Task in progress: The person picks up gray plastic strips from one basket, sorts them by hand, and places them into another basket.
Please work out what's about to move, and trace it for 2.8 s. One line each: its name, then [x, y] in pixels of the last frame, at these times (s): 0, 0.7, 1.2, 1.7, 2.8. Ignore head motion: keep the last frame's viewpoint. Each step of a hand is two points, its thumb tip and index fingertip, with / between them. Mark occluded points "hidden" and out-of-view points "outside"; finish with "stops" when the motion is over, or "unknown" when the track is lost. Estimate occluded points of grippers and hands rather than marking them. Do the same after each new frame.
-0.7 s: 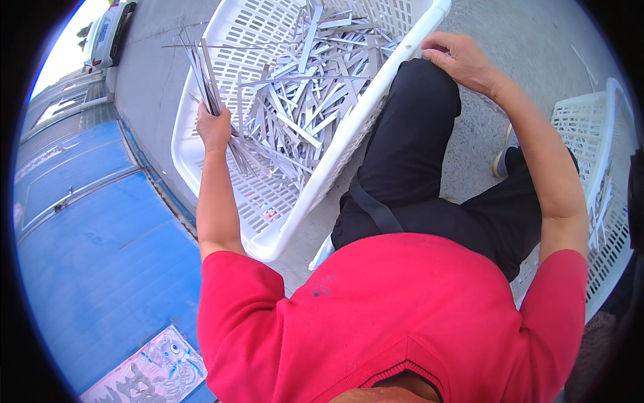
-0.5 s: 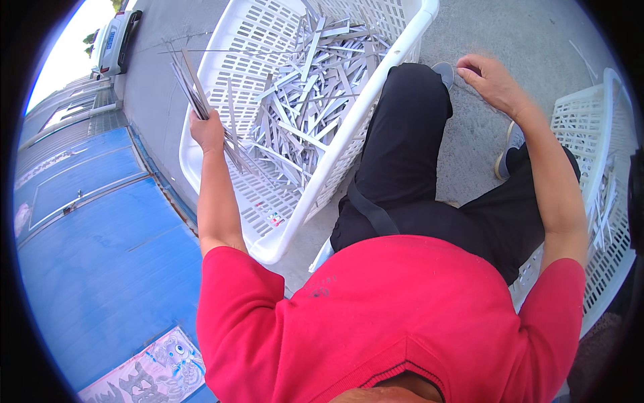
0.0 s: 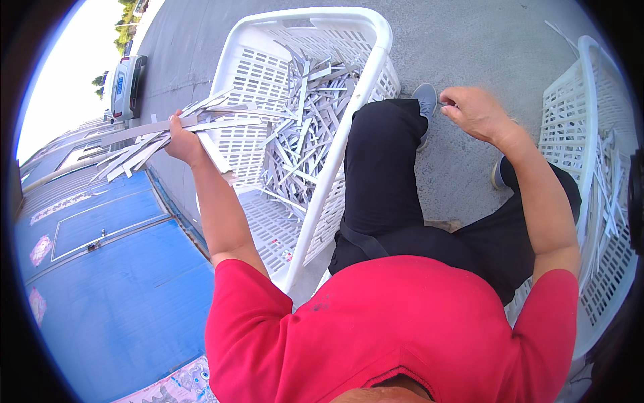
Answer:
bundle of gray plastic strips: [176, 131] [431, 24] [419, 19] [399, 21] [446, 39]
wide light gray plastic strip: hidden [486, 60] [473, 59] hidden hidden
left hand: [177, 118]/[172, 118] [439, 14]/outside [425, 11]/outside [392, 1]/outside [456, 23]/[455, 18]
right hand: [448, 108]/[448, 101] [519, 29]/[491, 36] [532, 44]/[519, 44] unknown

